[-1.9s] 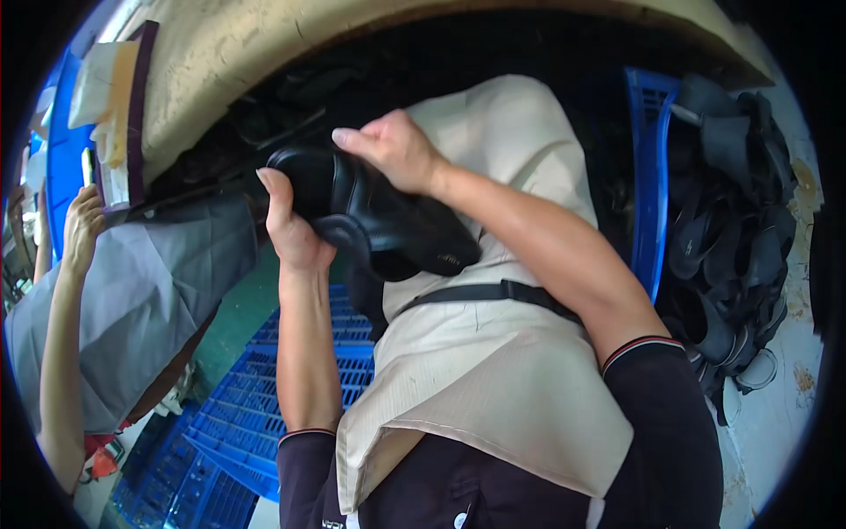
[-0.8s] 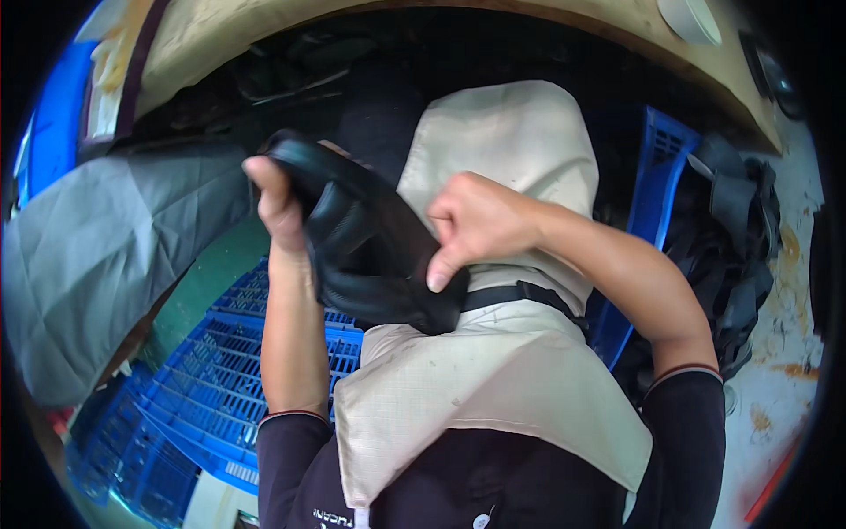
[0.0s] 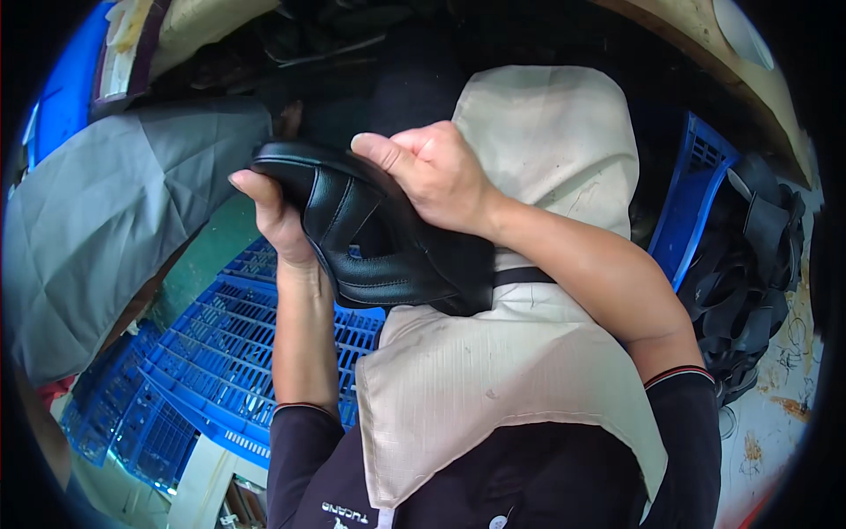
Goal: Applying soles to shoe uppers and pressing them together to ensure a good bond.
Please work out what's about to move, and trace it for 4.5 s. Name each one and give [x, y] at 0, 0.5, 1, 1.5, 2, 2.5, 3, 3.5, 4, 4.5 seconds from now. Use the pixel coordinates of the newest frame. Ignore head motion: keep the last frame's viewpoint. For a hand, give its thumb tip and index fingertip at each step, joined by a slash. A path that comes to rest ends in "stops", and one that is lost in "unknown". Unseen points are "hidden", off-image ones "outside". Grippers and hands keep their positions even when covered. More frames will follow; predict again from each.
black wedge sandal with white sole: [374, 231] [611, 180] [617, 174] [542, 167] [551, 158] [564, 163] [564, 170] [578, 173] [568, 172] [612, 193]
left hand: [222, 194]/[302, 137] outside/[578, 72] [560, 81]/[569, 54] [543, 62]/[528, 100] [531, 54]/[534, 74] [534, 72]/[540, 96] [530, 97]/[539, 123] [536, 111]/[521, 159] [514, 116]/[512, 127] [588, 142]/[584, 161]
right hand: [364, 147]/[408, 195] [581, 0]/outside [628, 155]/[595, 96] [566, 129]/[532, 106] [569, 106]/[541, 92] [603, 108]/[573, 95] [626, 119]/[592, 102] [655, 130]/[614, 114] [648, 126]/[596, 110] [688, 158]/[636, 135]

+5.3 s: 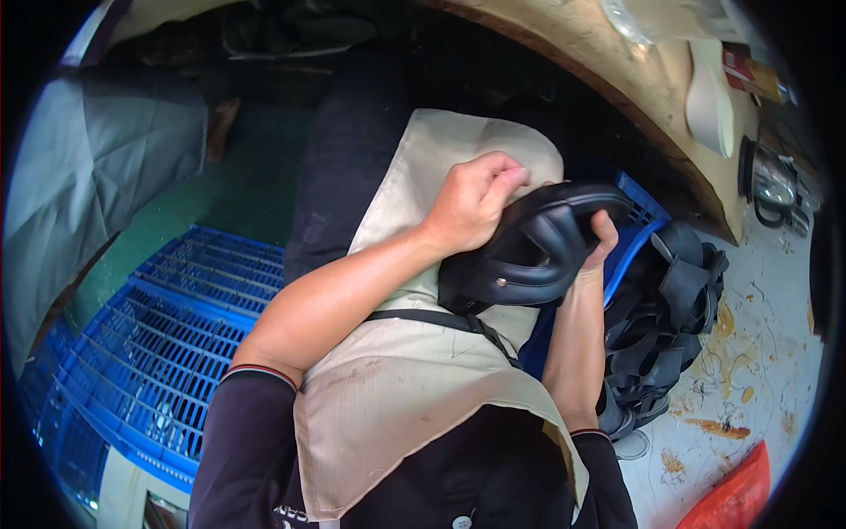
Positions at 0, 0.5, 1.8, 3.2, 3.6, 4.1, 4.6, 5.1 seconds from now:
black wedge sandal with white sole: [531, 249] [590, 284] [525, 287] [425, 221] [409, 211] [460, 227] [557, 452] [505, 64]
left hand: [518, 173]/[521, 188] [596, 157]/[585, 185] [637, 127]/[586, 152] [323, 79]/[427, 99] [336, 113]/[384, 141] [414, 175]/[432, 128] [551, 287]/[350, 354] [246, 236]/[276, 134]
right hand: [607, 222]/[559, 195] [625, 257]/[587, 210] [550, 229]/[536, 244] [533, 149]/[493, 90] [432, 156]/[445, 131] [501, 237]/[549, 126] [724, 350]/[687, 82] [624, 180]/[579, 108]

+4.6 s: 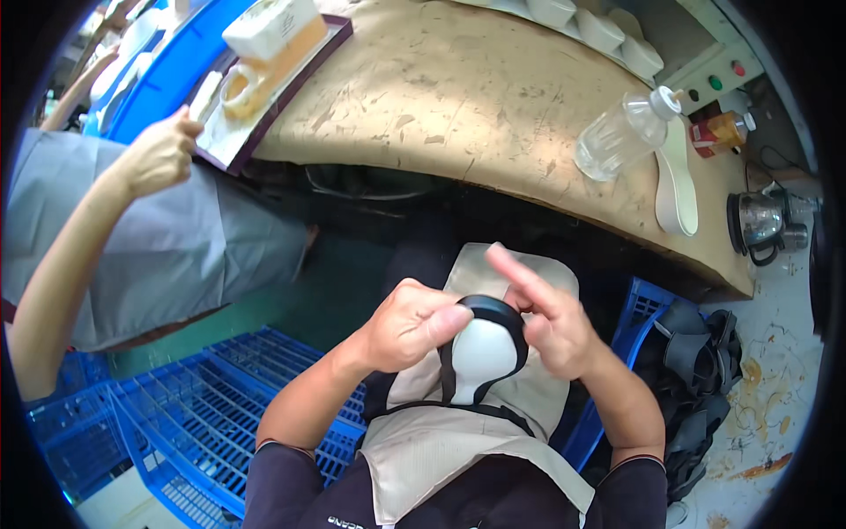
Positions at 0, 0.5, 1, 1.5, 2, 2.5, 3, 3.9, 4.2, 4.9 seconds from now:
black wedge sandal with white sole: [480, 350] [481, 262] [434, 319] [418, 325] [423, 316] [421, 336] [436, 330] [464, 334] [461, 329] [441, 331]
left hand: [465, 314]/[438, 341] [405, 318]/[413, 289] [432, 351]/[409, 249] [409, 340]/[399, 250] [422, 335]/[406, 246] [417, 352]/[403, 273] [429, 349]/[415, 267] [446, 307]/[456, 258] [443, 298]/[462, 263] [428, 313]/[427, 268]
right hand: [510, 323]/[485, 282] [544, 291]/[518, 266] [454, 299]/[442, 292] [421, 306]/[414, 302] [423, 302]/[421, 287] [424, 336]/[432, 294] [460, 339]/[450, 299] [475, 302]/[455, 263] [477, 294]/[459, 257] [444, 315]/[445, 283]

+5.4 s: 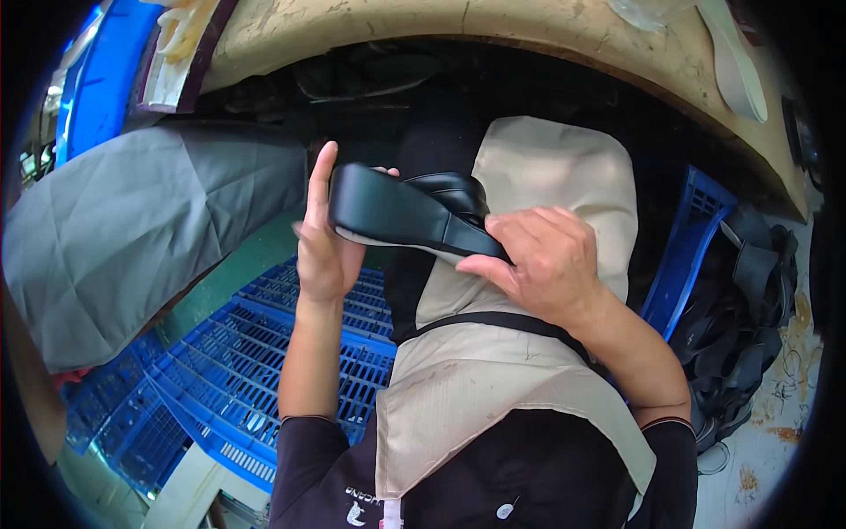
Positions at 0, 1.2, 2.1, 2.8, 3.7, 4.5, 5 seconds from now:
black wedge sandal with white sole: [416, 216] [509, 234] [467, 219] [452, 222] [318, 282] hidden hidden
dark gray shoe upper: [751, 258] [751, 258] [751, 258] [751, 258] [751, 258] [751, 258] [753, 316]
left hand: [378, 215]/[355, 154] [436, 245]/[377, 136] [401, 146]/[400, 135] [399, 157]/[385, 132] [318, 179]/[336, 167] [673, 196]/[670, 186] [785, 334]/[802, 334]
right hand: [480, 271]/[494, 217] [570, 213]/[530, 170] [482, 260]/[485, 233] [476, 267]/[479, 249] [389, 445]/[304, 370] unknown

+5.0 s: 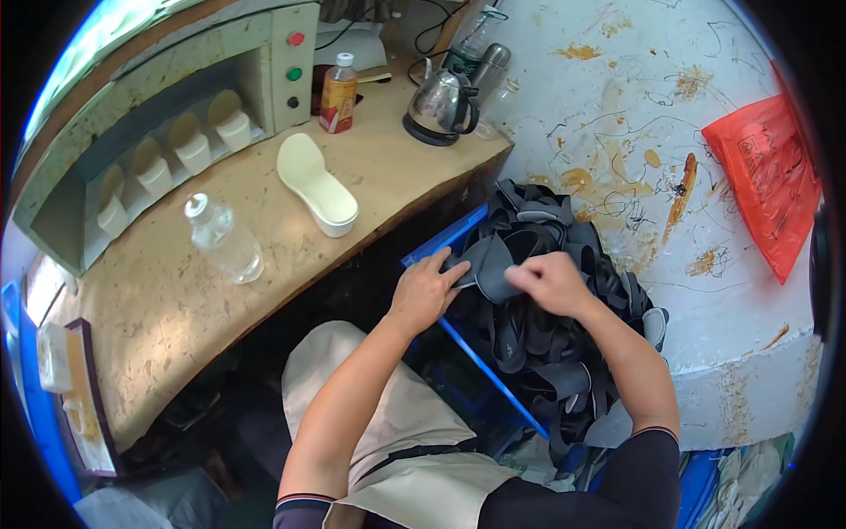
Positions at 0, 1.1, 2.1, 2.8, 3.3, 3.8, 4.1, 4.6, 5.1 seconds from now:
dark gray shoe upper: [492, 268] [322, 315] [262, 394] [276, 402] [283, 406] [284, 390] [284, 379] [298, 417] [235, 360]
white wedge sole: [317, 183] [308, 169] [385, 304] [345, 371] [333, 384] [334, 387] [330, 403] [329, 448] [300, 407]
left hand: [454, 285]/[465, 257] [171, 384]/[209, 378] [169, 407]/[174, 388] [184, 434]/[198, 420] [186, 436]/[204, 423] unknown
right hand: [512, 274]/[536, 289] [240, 220]/[262, 223] [346, 373]/[307, 345] [262, 431]/[260, 416] [251, 437]/[258, 424] [251, 431]/[257, 422] [249, 433]/[257, 422] [273, 451]/[279, 435] [271, 409]/[223, 407]

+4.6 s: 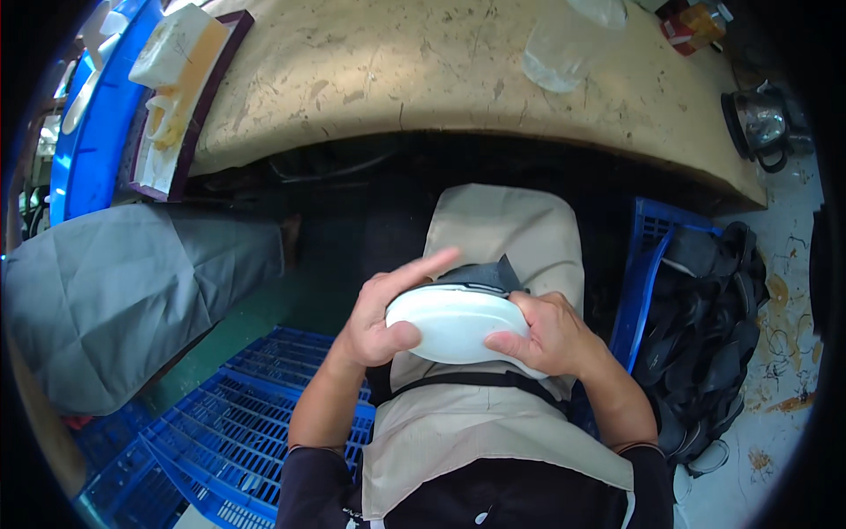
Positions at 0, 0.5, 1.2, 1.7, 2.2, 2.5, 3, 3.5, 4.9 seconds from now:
dark gray shoe upper: [473, 279] [485, 206] [436, 287] [442, 302] [432, 296] [430, 290] [427, 308] [450, 308] [450, 262]
white wedge sole: [457, 325] [486, 303] [492, 296] [481, 293] [468, 285] [467, 278] [479, 283] [484, 284] [399, 264]
left hand: [429, 301]/[461, 270] [316, 289]/[328, 201] [400, 231]/[426, 213] [419, 233]/[450, 231] [409, 225]/[440, 220] [409, 219]/[437, 215] [422, 213]/[449, 202] [459, 307]/[457, 263] [393, 257]/[375, 234]
right hand: [491, 338]/[507, 318] [679, 352]/[594, 275] [492, 341]/[486, 275] [488, 326]/[478, 285] [476, 324]/[468, 279] [478, 322]/[470, 253] [488, 338]/[468, 279] [486, 332]/[473, 277] [456, 355]/[460, 274]

